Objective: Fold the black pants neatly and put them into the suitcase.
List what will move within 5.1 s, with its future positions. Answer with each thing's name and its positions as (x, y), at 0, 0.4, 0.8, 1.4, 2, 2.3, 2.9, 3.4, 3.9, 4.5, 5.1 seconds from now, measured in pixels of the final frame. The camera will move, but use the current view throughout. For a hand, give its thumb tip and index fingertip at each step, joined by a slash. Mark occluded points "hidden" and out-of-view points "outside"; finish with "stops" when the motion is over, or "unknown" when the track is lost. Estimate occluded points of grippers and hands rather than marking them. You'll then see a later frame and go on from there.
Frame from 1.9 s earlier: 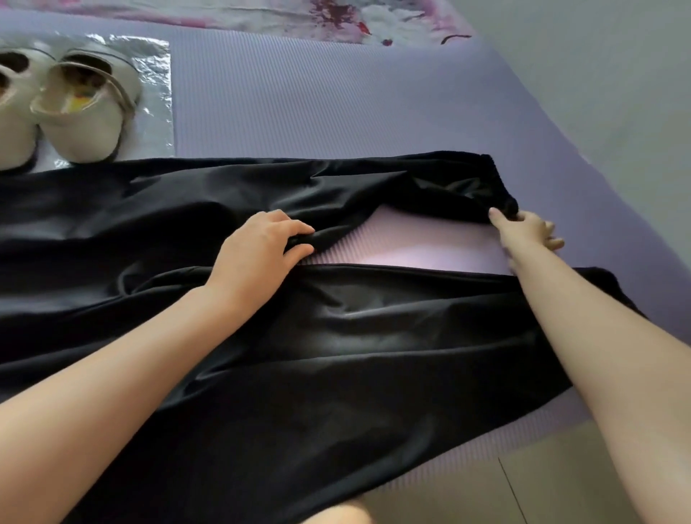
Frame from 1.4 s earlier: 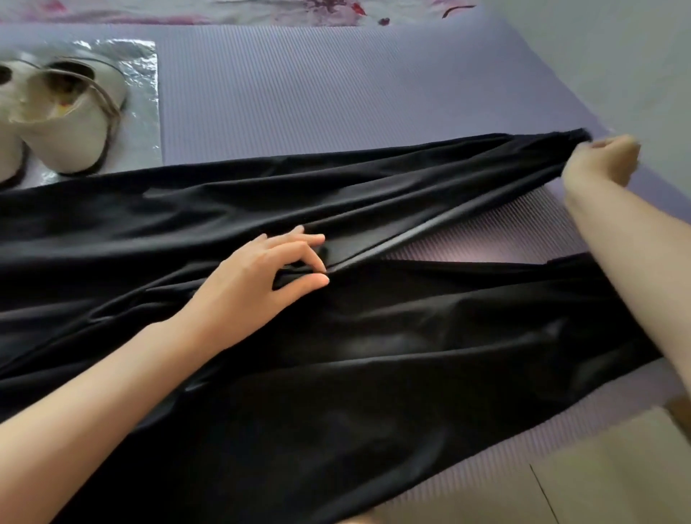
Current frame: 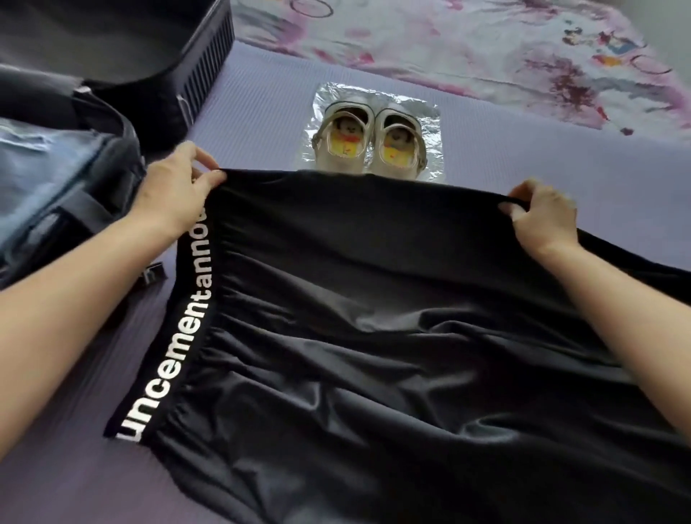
black pants: (432, 346) (491, 391) (540, 489) outside (528, 482) (532, 515) (503, 476) (474, 455) (512, 481) (524, 457) (550, 464)
left hand: (224, 167)/(216, 164) (191, 224)/(190, 203) (141, 479)/(164, 463) (105, 444)/(97, 436) (189, 502)/(205, 479) (213, 517)/(223, 517) outside/(446, 520) outside/(606, 489) outside outside/(675, 469) outside/(637, 466)
right hand: (504, 197)/(511, 193) (614, 261)/(618, 252) outside/(607, 515) outside outside outside outside/(656, 514) outside/(666, 389) outside outside outside

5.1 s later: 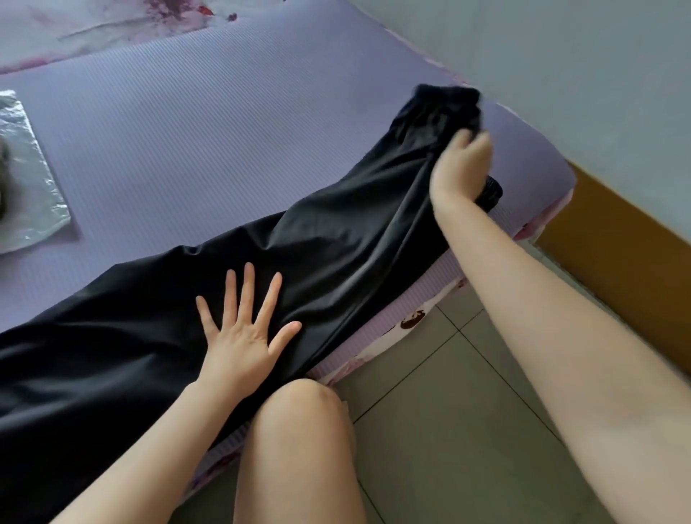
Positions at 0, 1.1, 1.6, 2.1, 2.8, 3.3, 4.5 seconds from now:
black pants: (200, 324) (229, 296) (233, 308) (219, 318) (126, 363) (141, 361) (161, 336)
left hand: (295, 322)/(275, 272) (279, 358)/(276, 363) (282, 343)/(266, 286) (264, 321)/(247, 273) (279, 242)/(248, 241) (252, 244)/(238, 233) (305, 219)/(303, 190)
right hand: (473, 131)/(462, 139) (485, 168)/(487, 170) (459, 178)/(481, 185) (435, 144)/(461, 137) (295, 330)/(296, 294) (309, 329)/(307, 316) (320, 284)/(349, 236)

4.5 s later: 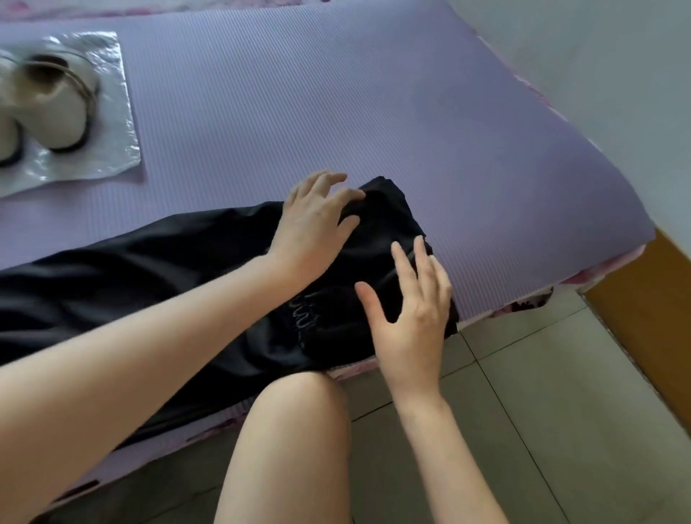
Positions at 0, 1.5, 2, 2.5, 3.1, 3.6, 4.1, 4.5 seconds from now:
black pants: (200, 292) (119, 341) (52, 372) (62, 362) (216, 310) (75, 354) (30, 355) (67, 340)
left hand: (360, 211)/(364, 182) outside outside outside (61, 397)/(50, 378) outside outside outside
right hand: (361, 280)/(401, 238) outside outside outside (101, 259)/(124, 206) outside (127, 294)/(100, 256) (117, 299)/(112, 276)

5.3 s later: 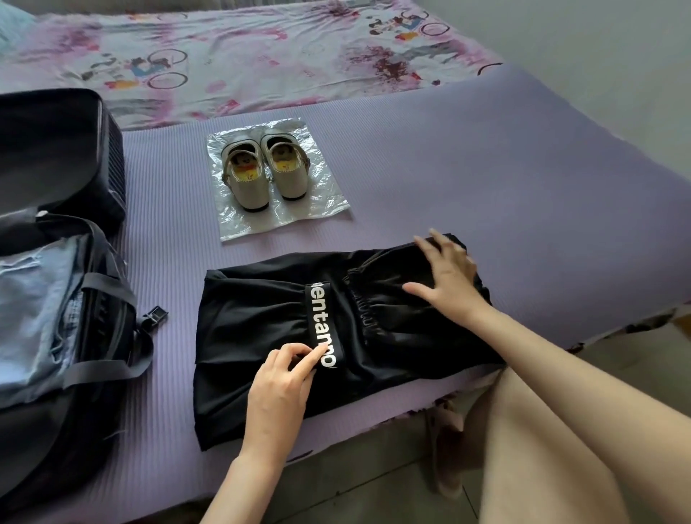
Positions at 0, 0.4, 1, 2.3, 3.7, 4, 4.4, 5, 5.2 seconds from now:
black pants: (340, 330) (340, 326) (339, 317) (312, 304) (168, 247) (63, 292) (95, 291) (61, 319) (2, 332)
left hand: (311, 375)/(322, 342) (351, 361)/(339, 328) (340, 316)/(342, 293) (213, 351)/(186, 342) outside outside outside outside (86, 209)/(82, 190)
right hand: (403, 281)/(418, 236) (472, 289)/(487, 292) (450, 252)/(454, 250) (360, 281)/(391, 268) (119, 269)/(147, 194) (2, 317)/(18, 241) outside/(7, 274) (63, 256)/(70, 204) (216, 197)/(231, 181)

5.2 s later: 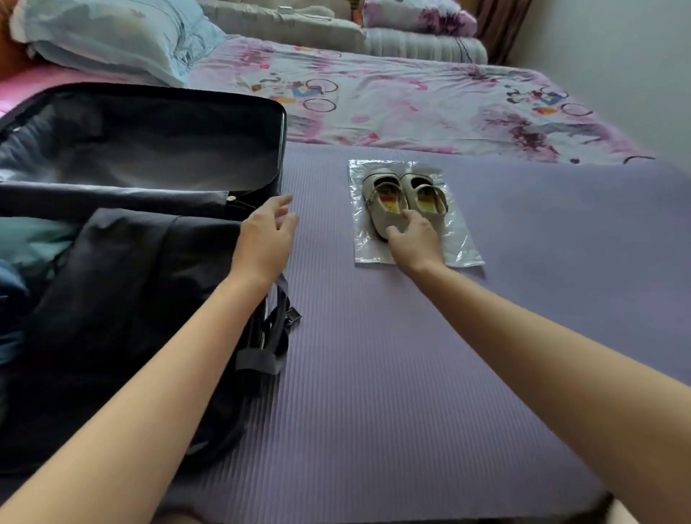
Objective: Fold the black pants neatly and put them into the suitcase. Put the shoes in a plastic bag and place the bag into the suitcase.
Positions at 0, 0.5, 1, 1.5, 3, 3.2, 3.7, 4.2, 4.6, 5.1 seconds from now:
cream strap shoe: (387, 202) (387, 202) (393, 208) (423, 287) (412, 377) stops
cream strap shoe: (426, 201) (426, 201) (431, 210) (480, 291) (484, 377) stops
clear plastic bag: (410, 214) (410, 214) (410, 214) (410, 214) (410, 214) (414, 215) (415, 225) (432, 240) stops
left hand: (294, 209)/(291, 191) (394, 202)/(367, 208) (392, 216)/(386, 214) (417, 315)/(407, 293) (371, 280)/(377, 268) (371, 274)/(377, 263) (383, 278)/(372, 252) (382, 287)/(378, 270) (392, 277)/(385, 255) (393, 273)/(410, 249)
right hand: (390, 226)/(400, 213) (444, 202)/(449, 213) (437, 223)/(442, 225) (500, 320)/(490, 311) (436, 261)/(427, 254) (435, 250)/(432, 251) (437, 265)/(425, 268) (444, 255)/(439, 257) (448, 247)/(441, 243) (454, 222)/(445, 219)

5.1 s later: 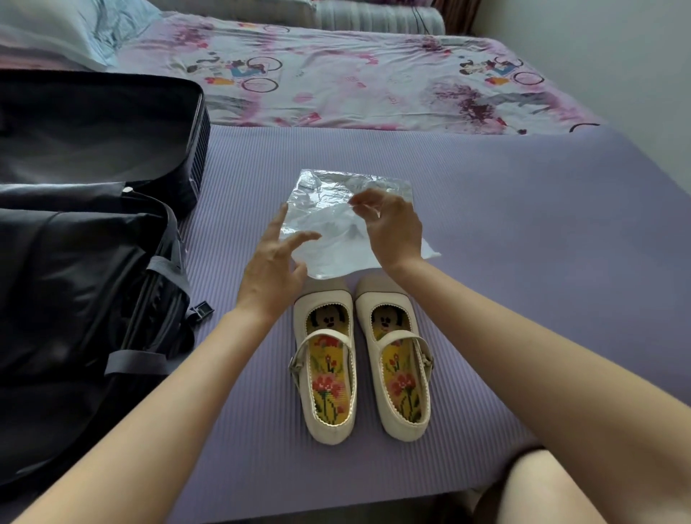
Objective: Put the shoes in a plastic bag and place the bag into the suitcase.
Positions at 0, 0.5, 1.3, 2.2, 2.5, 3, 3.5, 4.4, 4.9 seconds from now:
cream strap shoe: (325, 362) (325, 362) (325, 362) (325, 362) (325, 362) (325, 362) (325, 362) (407, 349) (368, 303)
cream strap shoe: (394, 359) (394, 359) (455, 377) (394, 297) (405, 285) (416, 259) (408, 252) stops
clear plastic bag: (348, 221) (361, 224) (383, 225) (387, 233) (383, 236) (381, 234) (373, 232) (371, 226) (368, 228)
left hand: (299, 260)/(315, 233) (321, 262)/(313, 208) (341, 266)/(349, 219) (354, 291)/(370, 246) (349, 292)/(362, 246) (344, 296)/(366, 250) (342, 288)/(352, 244) (331, 284)/(342, 243) (325, 291)/(336, 254)
right hand: (358, 202)/(349, 199) (439, 301)/(461, 283) (508, 397)/(487, 367) (367, 354)/(414, 326) (405, 315)/(424, 303) (430, 273)/(436, 269) (400, 299)/(418, 308) (451, 376)/(427, 350) (365, 367)/(400, 325)

